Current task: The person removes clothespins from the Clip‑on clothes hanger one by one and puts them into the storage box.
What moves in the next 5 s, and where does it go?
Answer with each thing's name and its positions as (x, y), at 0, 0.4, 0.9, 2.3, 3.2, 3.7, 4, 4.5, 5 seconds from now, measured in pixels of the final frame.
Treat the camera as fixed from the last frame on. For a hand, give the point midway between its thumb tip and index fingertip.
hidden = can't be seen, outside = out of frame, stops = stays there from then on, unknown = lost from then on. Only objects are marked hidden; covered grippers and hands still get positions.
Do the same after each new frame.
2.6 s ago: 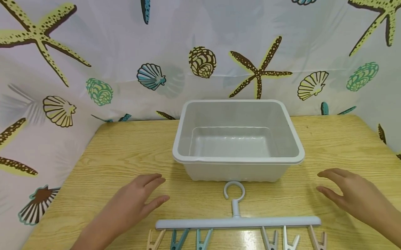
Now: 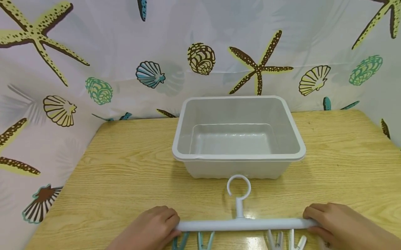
pale blue clip-on clothes hanger: (241, 224) (240, 212) (236, 180) (225, 119) (220, 121) (221, 123) (219, 121) (211, 117) (220, 125)
pinkish beige clothespin: (325, 244) (321, 226) (329, 207) (304, 137) (325, 136) (326, 134) (323, 133) (316, 135) (337, 127)
white clothespin: (296, 242) (298, 229) (302, 207) (283, 140) (281, 141) (281, 141) (279, 140) (269, 133) (279, 148)
gray clothespin: (275, 242) (268, 223) (268, 201) (254, 136) (251, 140) (251, 142) (250, 139) (240, 135) (249, 145)
left hand: (171, 218) (166, 208) (155, 177) (162, 125) (159, 129) (159, 131) (158, 132) (149, 128) (157, 131)
right hand: (285, 217) (290, 205) (297, 175) (285, 113) (292, 133) (297, 133) (294, 133) (289, 131) (307, 123)

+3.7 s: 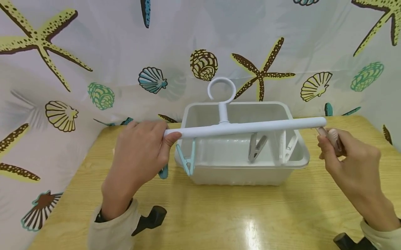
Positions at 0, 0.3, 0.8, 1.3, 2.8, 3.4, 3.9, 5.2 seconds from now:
pale blue clip-on clothes hanger: (224, 128) (223, 126) (214, 123) (223, 131) (226, 145) (224, 145) (225, 144) (229, 140)
pinkish beige clothespin: (331, 140) (327, 140) (320, 142) (343, 135) (296, 114) (245, 135) (211, 149) (211, 149)
white clothespin: (286, 148) (284, 146) (275, 140) (284, 154) (286, 172) (285, 171) (285, 169) (292, 165)
gray clothespin: (256, 148) (254, 145) (245, 141) (253, 152) (256, 167) (254, 166) (255, 164) (260, 160)
left hand: (163, 137) (161, 137) (152, 134) (160, 136) (163, 148) (161, 148) (162, 148) (165, 145)
right hand: (300, 139) (298, 139) (293, 137) (312, 129) (272, 118) (269, 99) (289, 109) (317, 141)

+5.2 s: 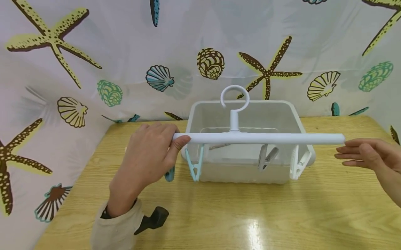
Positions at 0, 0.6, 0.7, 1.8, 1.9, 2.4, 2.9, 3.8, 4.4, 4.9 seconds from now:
white clothespin: (298, 164) (301, 159) (301, 160) (306, 165) (306, 165) (310, 164) (319, 161) (320, 159) (310, 171) (310, 173)
left hand: (172, 142) (174, 138) (174, 138) (179, 140) (180, 140) (181, 141) (181, 144) stops
right hand: (324, 141) (301, 161) (299, 162) (280, 164) (280, 164) (283, 160) (288, 160) (295, 156) (292, 165) (288, 166)

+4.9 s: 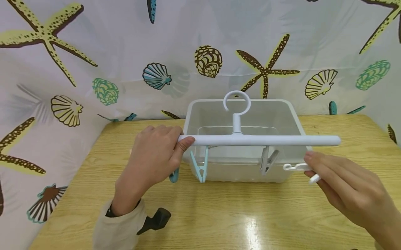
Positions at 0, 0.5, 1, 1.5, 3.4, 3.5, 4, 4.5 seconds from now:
white clothespin: (308, 171) (303, 163) (302, 159) (302, 157) (294, 143) (294, 142) (292, 139) (292, 135)
right hand: (287, 164) (285, 158) (284, 154) (283, 152) (278, 139) (277, 138) (276, 135) (276, 131)

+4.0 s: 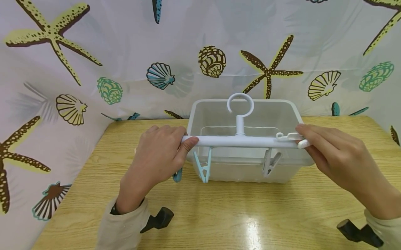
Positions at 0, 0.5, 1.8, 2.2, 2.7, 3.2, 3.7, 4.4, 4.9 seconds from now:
white clothespin: (297, 139) (297, 135) (288, 123) (286, 121) (282, 112) (274, 101) (261, 150) stops
right hand: (280, 135) (280, 132) (271, 122) (268, 120) (265, 113) (258, 104) (256, 103) (282, 145) (270, 164)

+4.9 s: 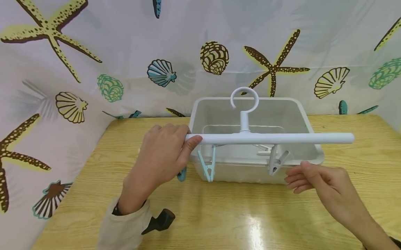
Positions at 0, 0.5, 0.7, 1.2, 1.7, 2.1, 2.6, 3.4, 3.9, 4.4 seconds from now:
pale blue clip-on clothes hanger: (245, 138) (250, 142) (253, 144) (256, 147) (255, 149) (254, 151) (255, 151) (257, 151) (259, 154) (256, 146)
gray clothespin: (276, 161) (283, 169) (286, 174) (293, 176) (295, 175) (295, 176) (297, 173) (300, 171) (308, 175) (307, 174)
left hand: (183, 142) (187, 144) (189, 146) (191, 149) (191, 149) (190, 151) (191, 152) (193, 152) (195, 151) (191, 149)
right hand: (274, 165) (264, 166) (265, 167) (268, 169) (269, 167) (270, 170) (270, 171) (272, 169) (284, 176) (284, 173)

